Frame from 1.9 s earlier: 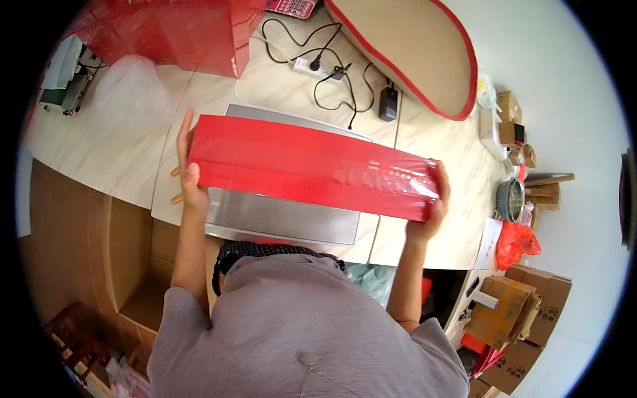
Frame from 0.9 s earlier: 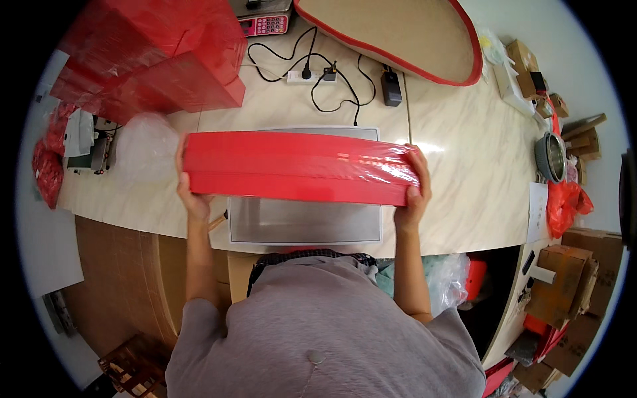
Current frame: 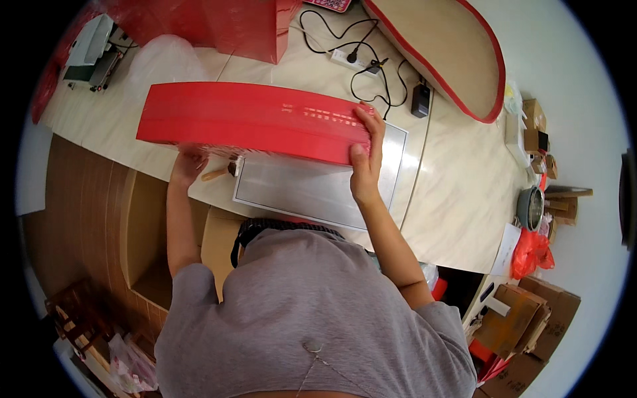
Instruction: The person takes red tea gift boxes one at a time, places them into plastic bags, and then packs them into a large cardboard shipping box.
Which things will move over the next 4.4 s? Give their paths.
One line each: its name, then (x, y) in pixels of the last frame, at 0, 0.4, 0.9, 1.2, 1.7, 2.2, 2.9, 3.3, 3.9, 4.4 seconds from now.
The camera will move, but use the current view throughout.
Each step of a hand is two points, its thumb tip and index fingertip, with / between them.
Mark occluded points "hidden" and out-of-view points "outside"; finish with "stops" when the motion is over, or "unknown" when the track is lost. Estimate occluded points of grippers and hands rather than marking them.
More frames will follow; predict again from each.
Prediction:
red tea gift box wrapped in clear film: (255, 123) (269, 86) (346, 105) (356, 109) (377, 126) (366, 120) (362, 121) (378, 117) (324, 116) (304, 109)
left hand: (186, 140)/(200, 144) (130, 85)/(144, 82) (236, 52)/(251, 37) (223, 55)/(245, 44) (235, 55)/(243, 33) outside/(482, 395) (469, 389)/(490, 388) outside (174, 197)/(187, 196) (218, 154)/(231, 146)
right hand: (351, 146)/(358, 110) (353, 181)/(380, 121) (356, 187)/(361, 151) (412, 188)/(444, 124) (470, 156)/(468, 105) (483, 153)/(479, 105) (479, 156)/(470, 108) (467, 154)/(496, 107) (364, 126)/(363, 33) (343, 128)/(348, 19)

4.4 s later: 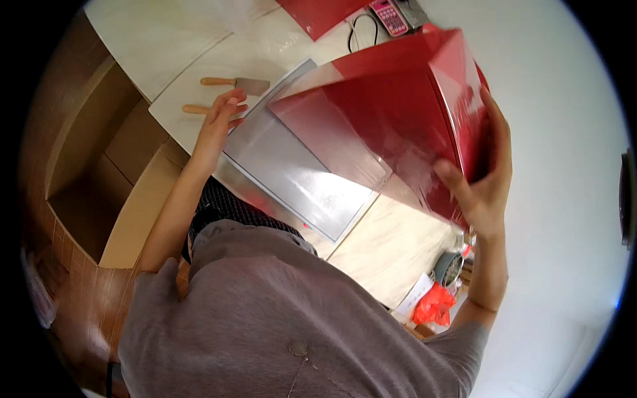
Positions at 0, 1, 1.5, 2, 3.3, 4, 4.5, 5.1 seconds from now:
red tea gift box wrapped in clear film: (398, 124) (362, 152) (356, 149) (399, 188) (365, 155) (328, 64) (372, 132) (419, 164)
left hand: (233, 95)/(244, 94) (265, 70)/(280, 66) (298, 51)/(310, 35) (335, 113)/(339, 72) (272, 50)/(283, 51) outside (407, 85)/(389, 42) (312, 30)/(341, 32)
right hand: (432, 167)/(481, 94) (370, 226)/(381, 210) (438, 246)/(437, 213) (448, 253)/(452, 230) (421, 238)/(426, 210) (348, 199)/(395, 167) (328, 201)/(328, 196) (409, 247)/(466, 204)

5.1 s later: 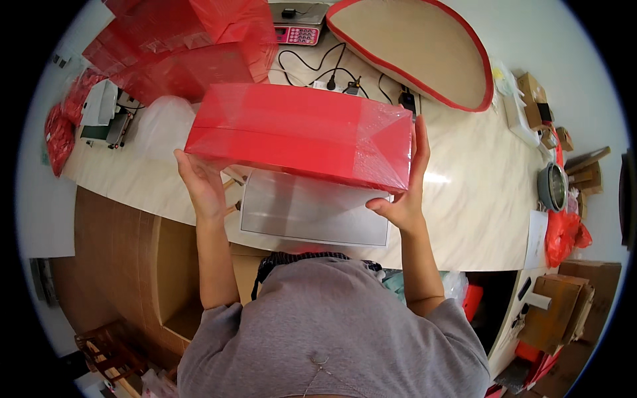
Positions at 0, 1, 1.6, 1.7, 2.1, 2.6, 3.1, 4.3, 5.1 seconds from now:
red tea gift box wrapped in clear film: (301, 141) (298, 132) (288, 140) (289, 139) (256, 158) (277, 117) (262, 178) (176, 230) (245, 241)
left hand: (173, 153)/(202, 125) (174, 156)/(194, 128) (181, 161)/(200, 133) (183, 161)/(200, 134) (190, 166)/(201, 143) (217, 162)/(223, 150) (188, 173)/(215, 161) (128, 255)/(134, 227) (216, 276)/(215, 233)
right hand: (359, 212)/(420, 119) (345, 205)/(390, 120) (334, 208)/(380, 132) (334, 208)/(380, 131) (391, 199)/(407, 150) (342, 189)/(369, 129) (296, 62)/(268, 84) (276, 240)/(246, 221) (396, 257)/(366, 244)

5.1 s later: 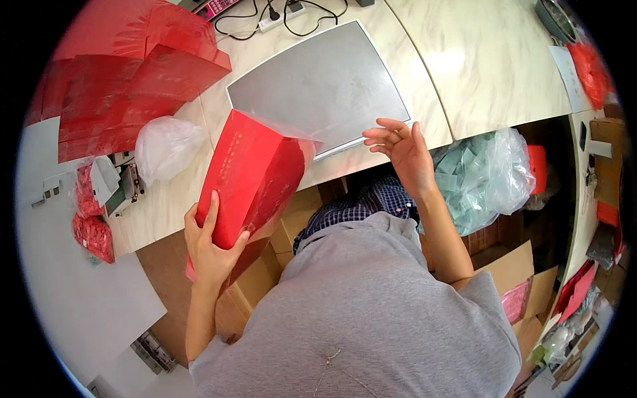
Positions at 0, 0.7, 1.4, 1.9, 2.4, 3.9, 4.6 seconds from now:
red tea gift box wrapped in clear film: (251, 184) (262, 144) (194, 194) (167, 219) (188, 182) (284, 131) (295, 99)
left hand: (242, 235)/(215, 192) (256, 182)/(206, 127) unknown
right hand: (419, 120)/(378, 121) (424, 122)/(387, 124) (307, 281)/(268, 211) (309, 276)/(269, 247) (303, 265)/(281, 243) (382, 59)/(366, 56) (361, 39)/(354, 43)

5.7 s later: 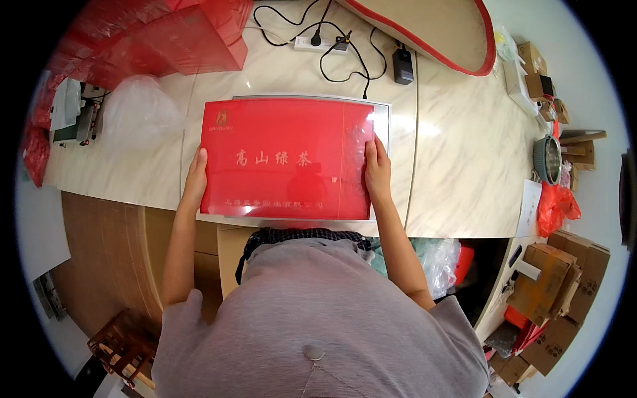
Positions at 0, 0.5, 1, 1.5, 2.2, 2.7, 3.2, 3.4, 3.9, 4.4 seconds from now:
red tea gift box wrapped in clear film: (287, 159) (319, 159) (279, 161) (312, 150) (298, 138) (309, 161) (357, 162) (366, 167) (278, 162) (312, 142)
left hand: (205, 149)/(216, 144) (241, 144)/(245, 138) (191, 149)/(205, 146) (234, 134)/(238, 128) (159, 164)/(194, 137) (200, 187)/(220, 177) (280, 152)/(278, 143) (287, 153)/(289, 145) (197, 162)/(208, 159) (232, 135)/(232, 126)
right hand: (371, 143)/(370, 135) (410, 152)/(409, 137) (366, 143)/(366, 134) (400, 143)/(395, 143) (446, 174)/(416, 150) (418, 195)/(399, 188) (443, 173)/(426, 166) (456, 178)/(437, 173) (369, 152)/(363, 149) (401, 146)/(392, 146)

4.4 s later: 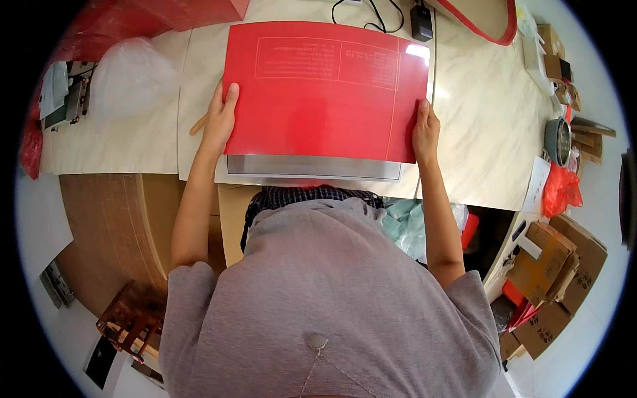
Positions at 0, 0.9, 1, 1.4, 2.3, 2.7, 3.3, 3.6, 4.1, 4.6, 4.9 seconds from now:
red tea gift box wrapped in clear film: (324, 92) (314, 156) (314, 151) (316, 102) (290, 181) (230, 190) (337, 211) (335, 214) (330, 217) (333, 202) (339, 193)
left hand: (234, 85)/(234, 76) (218, 151)/(221, 127) (221, 148)/(224, 125) (227, 116)/(225, 98) (227, 206)/(253, 193) (190, 205)/(221, 174) (280, 246)/(281, 208) (293, 257)/(281, 219) (304, 264)/(290, 223) (302, 215)/(289, 184) (298, 209)/(295, 179)
right hand: (422, 102)/(411, 102) (419, 158)/(417, 136) (419, 154)/(417, 132) (413, 101)/(412, 82) (308, 231)/(303, 227) (288, 231)/(275, 240) (423, 193)/(409, 177) (401, 186)/(412, 166) (302, 138)/(320, 106) (297, 121)/(315, 88) (414, 162)/(429, 150)

